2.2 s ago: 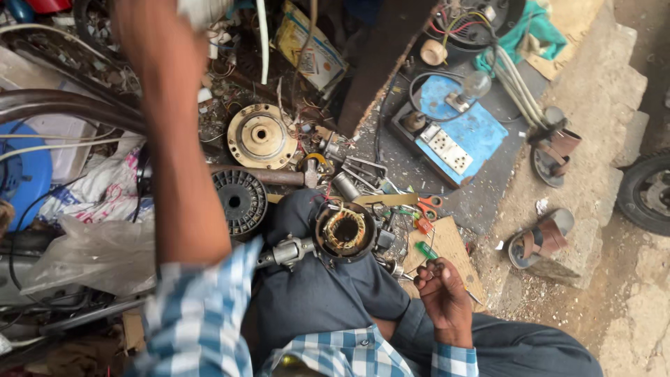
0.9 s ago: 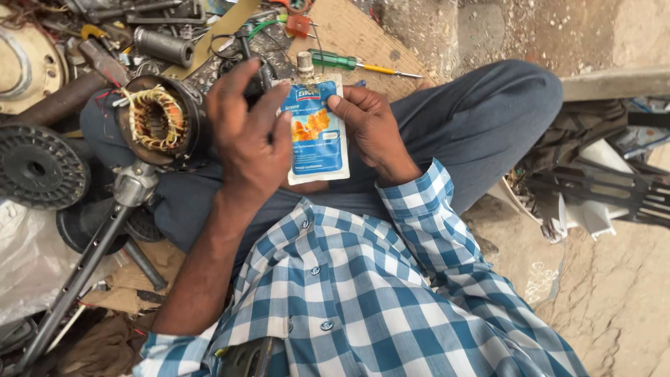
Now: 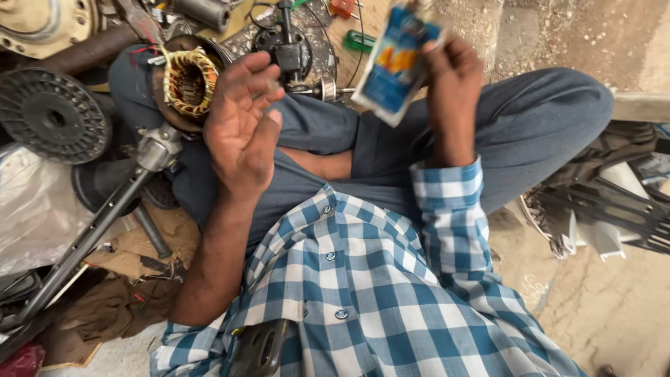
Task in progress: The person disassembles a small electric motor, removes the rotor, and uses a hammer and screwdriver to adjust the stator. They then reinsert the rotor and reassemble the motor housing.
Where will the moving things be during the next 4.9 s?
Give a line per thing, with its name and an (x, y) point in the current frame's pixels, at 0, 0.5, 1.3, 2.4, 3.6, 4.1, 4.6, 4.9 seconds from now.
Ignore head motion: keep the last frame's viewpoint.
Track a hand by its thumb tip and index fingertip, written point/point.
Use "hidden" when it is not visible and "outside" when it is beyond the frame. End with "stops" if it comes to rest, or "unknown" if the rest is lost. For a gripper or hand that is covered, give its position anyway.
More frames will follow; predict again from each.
blue and white grease pouch: (398, 63) (401, 40) (405, 4) stops
metal rotor with shaft: (328, 90) (337, 86) (351, 80) (368, 68) (311, 108) (320, 95) stops
left hand: (289, 109)/(280, 82) (325, 95)/(333, 44) (382, 118)/(317, 25) (351, 118)/(346, 37) (328, 128)/(295, 38) (335, 117)/(303, 19) stops
right hand: (431, 45)/(427, 48) outside/(425, 3) (360, 85)/(348, 100) (376, 68)/(362, 79) (412, 48)/(398, 17) (400, 58)/(385, 25) (388, 66)/(380, 34) (381, 74)/(375, 43)

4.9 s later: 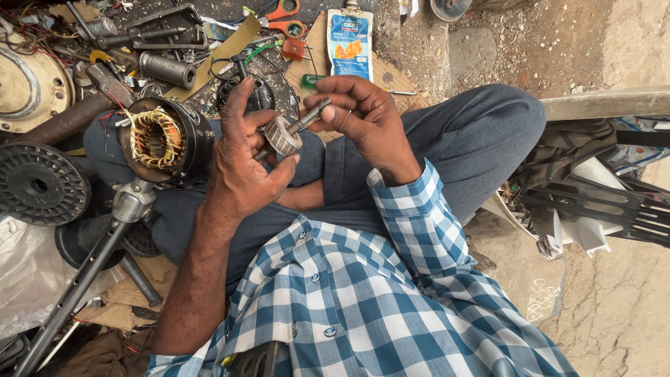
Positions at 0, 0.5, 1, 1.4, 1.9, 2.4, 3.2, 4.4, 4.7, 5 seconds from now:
metal rotor with shaft: (282, 136) (281, 138) (280, 137) (277, 139) (277, 141) (273, 147) (273, 146) (289, 134) (290, 141) (302, 136)
left hand: (290, 154)/(242, 81) (289, 159)/(239, 86) (289, 156)/(242, 86) (290, 157)/(241, 85) (294, 156)/(245, 88) (285, 167)/(239, 92) (285, 164)/(239, 94) (298, 155)/(251, 92) (309, 160)/(234, 99) (299, 193)/(286, 124)
right hand: (326, 112)/(317, 86) (341, 97)/(333, 68) (333, 107)/(329, 79) (333, 107)/(333, 70) (333, 109)/(328, 84) (325, 128)/(321, 97) (315, 134)/(313, 121) (307, 147)/(290, 112) (307, 142)/(282, 116) (318, 138)/(288, 105)

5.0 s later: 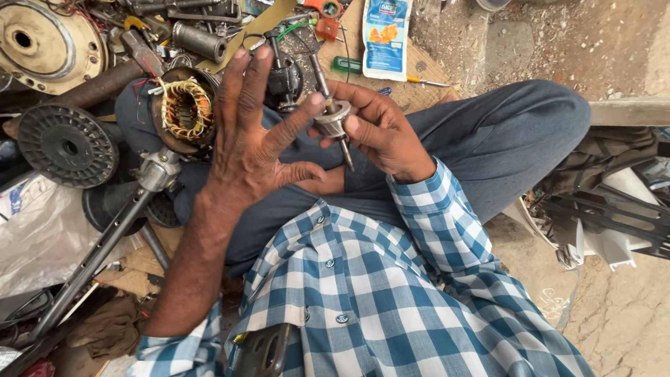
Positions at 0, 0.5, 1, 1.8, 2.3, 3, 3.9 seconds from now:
metal rotor with shaft: (334, 118) (337, 120) (335, 122) (342, 106) (349, 84) (270, 106) (149, 154)
left hand: (324, 177)/(319, 105) (302, 180)/(310, 115) (318, 180)/(327, 91) (294, 148)/(320, 71) (337, 133)/(297, 77) (287, 136)/(206, 85) (180, 168)/(103, 142)
right hand: (351, 122)/(322, 86) (357, 119)/(324, 86) (353, 128)/(325, 85) (357, 115)/(336, 66) (363, 102)/(352, 45) (289, 132)/(281, 70) (244, 129)/(240, 63)

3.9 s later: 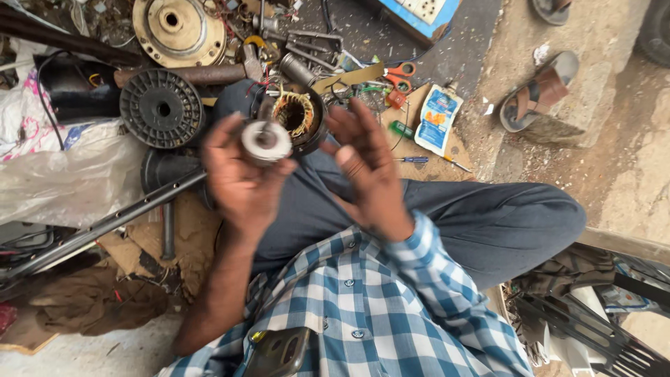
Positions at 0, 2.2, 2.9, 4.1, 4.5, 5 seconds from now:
metal rotor with shaft: (266, 142) (232, 152) hidden hidden (298, 131) (310, 158)
black motor housing with wound stator and attached metal pole: (293, 117) (304, 119) (310, 123) (313, 129) (301, 131) (305, 138)
left hand: (286, 161)/(234, 121) (244, 167)/(221, 137) (297, 119)/(292, 117) (300, 122)/(294, 122) (303, 144)/(292, 116) (303, 173)/(280, 114)
right hand: (347, 150)/(357, 105) (334, 91)/(326, 81) (339, 112)/(321, 99) (325, 122)/(314, 105) (318, 127)/(315, 103) (317, 172)/(327, 115)

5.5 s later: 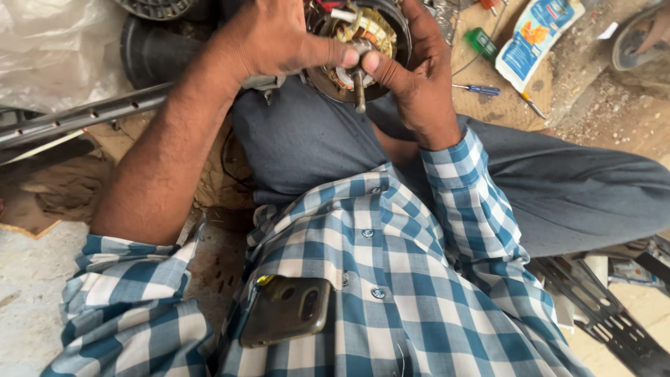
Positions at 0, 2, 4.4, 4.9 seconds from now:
metal rotor with shaft: (357, 58) (443, 84) (438, 92) (441, 91)
black motor housing with wound stator and attached metal pole: (356, 47) (437, 82) (430, 99) (435, 98)
steel cylindrical sleeve: hidden outside hidden (454, 72)
right hand: (370, 61)/outside (464, 75)/(456, 41) (455, 72)/(455, 54) (457, 74)/(457, 45)

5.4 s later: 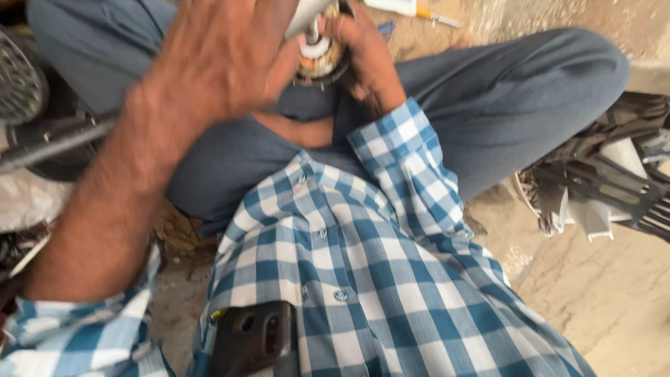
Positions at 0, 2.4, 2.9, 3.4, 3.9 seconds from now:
metal rotor with shaft: (314, 44) (303, 53) (309, 57) (330, 54) (312, 26)
black motor housing with wound stator and attached metal pole: (317, 52) (301, 75) (308, 61) (314, 35) (322, 42)
left hand: (295, 37)/outside (33, 47)/(50, 51) unknown
right hand: (324, 23)/outside (345, 2)/(316, 20) (354, 28)/(333, 27) (377, 14)/(352, 18) (362, 9)/(334, 3)

